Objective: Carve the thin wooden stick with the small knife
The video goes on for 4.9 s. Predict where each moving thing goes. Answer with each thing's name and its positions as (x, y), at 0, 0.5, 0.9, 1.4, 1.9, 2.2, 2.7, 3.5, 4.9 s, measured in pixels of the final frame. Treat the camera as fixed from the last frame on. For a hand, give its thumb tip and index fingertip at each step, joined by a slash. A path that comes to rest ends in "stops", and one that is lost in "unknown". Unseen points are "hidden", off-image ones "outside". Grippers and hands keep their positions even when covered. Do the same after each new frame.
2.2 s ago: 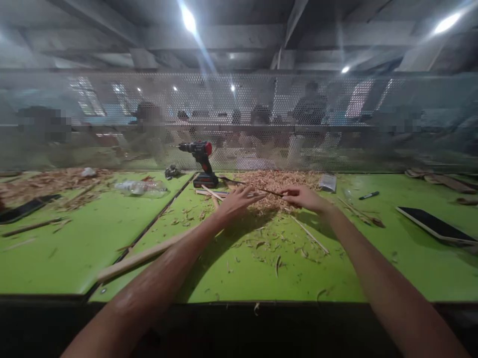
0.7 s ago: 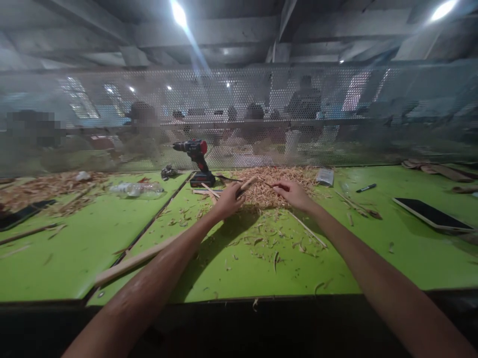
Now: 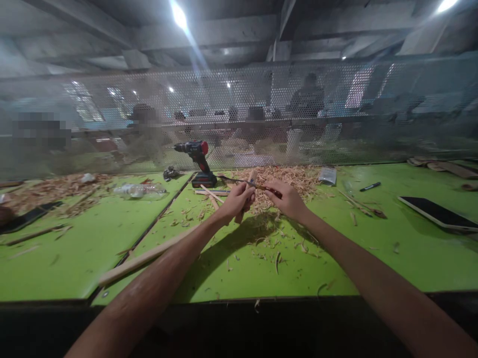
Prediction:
right hand: (266, 191)/(259, 187) (263, 192)/(255, 187) (262, 193)/(259, 192) (264, 193)/(262, 193) (265, 192)/(264, 193) (265, 193)/(265, 195) (265, 193)/(264, 196) (265, 194)/(263, 193) (265, 194)/(266, 195)

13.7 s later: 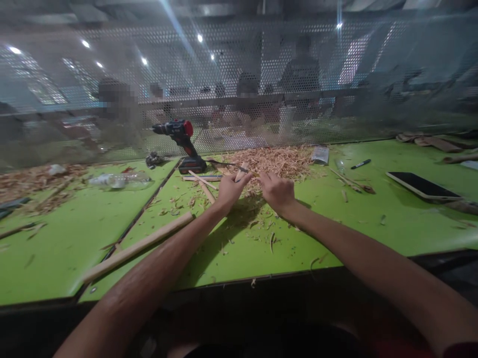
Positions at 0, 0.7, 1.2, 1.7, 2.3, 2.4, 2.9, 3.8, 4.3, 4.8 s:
short flat wooden stick: (238, 178) (238, 179) (237, 178) (235, 178) (241, 186) (240, 187) (239, 178) (240, 184) (237, 181) (234, 187)
small carving knife: (255, 174) (252, 177) (253, 174) (253, 170) (256, 174) (255, 174) (253, 172) (254, 173) (255, 169) (288, 155)
right hand: (259, 176)/(261, 177) (259, 178)/(261, 182) (259, 177)/(261, 179) (260, 175)/(260, 174) (256, 177)/(252, 173) (257, 177)/(252, 173) (259, 175)/(257, 173) (259, 177)/(255, 176) (259, 173)/(259, 171) (283, 158)/(281, 164)

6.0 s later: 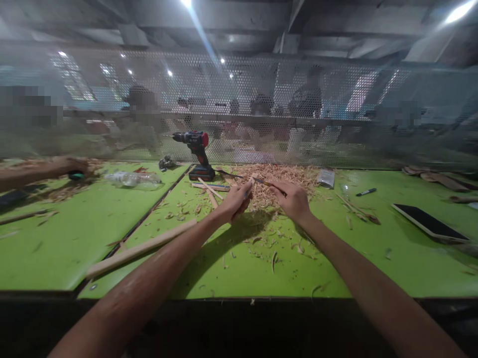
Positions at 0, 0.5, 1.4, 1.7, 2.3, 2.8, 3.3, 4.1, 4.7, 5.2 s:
short flat wooden stick: (243, 196) (246, 199) (228, 240) (227, 251) (238, 253) (241, 263) (240, 262) (244, 280) (243, 265) (257, 251)
small carving knife: (269, 185) (271, 181) (253, 211) (245, 218) (254, 213) (256, 227) (254, 221) (257, 239) (289, 188) (268, 228)
left hand: (252, 179)/(248, 197) (262, 180)/(250, 197) (249, 233)/(239, 235) (256, 239)/(237, 242) (272, 248)/(248, 246) (274, 253)/(250, 253) (275, 257)/(247, 253) (278, 272)/(251, 267) (250, 261)/(247, 249) (272, 242)/(266, 239)
right hand: (271, 186)/(266, 183) (273, 184)/(271, 180) (255, 215)/(259, 222) (251, 216)/(250, 223) (260, 201)/(265, 207) (263, 217)/(265, 224) (259, 204)/(260, 211) (265, 225)/(265, 232) (277, 199)/(286, 210) (279, 226)/(271, 230)

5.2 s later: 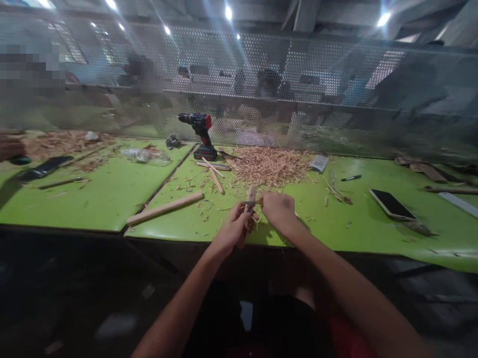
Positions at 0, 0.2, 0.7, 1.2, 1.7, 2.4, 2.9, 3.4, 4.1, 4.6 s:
short flat wooden stick: (246, 215) (247, 205) (240, 200) (236, 200) (235, 202) (236, 203) (237, 203) stops
small carving knife: (258, 202) (258, 200) (251, 195) (248, 196) (247, 198) (250, 200) stops
left hand: (257, 209)/(254, 208) (257, 199)/(252, 208) (251, 194)/(246, 202) (246, 193)/(244, 203) (246, 194)/(243, 204) (248, 196)/(243, 212) (249, 196)/(245, 212) (251, 198)/(246, 213) stops
right hand: (267, 200)/(262, 203) (268, 195)/(264, 198) (259, 199)/(255, 196) (256, 199)/(253, 194) (253, 200)/(253, 198) (256, 204)/(257, 200) stops

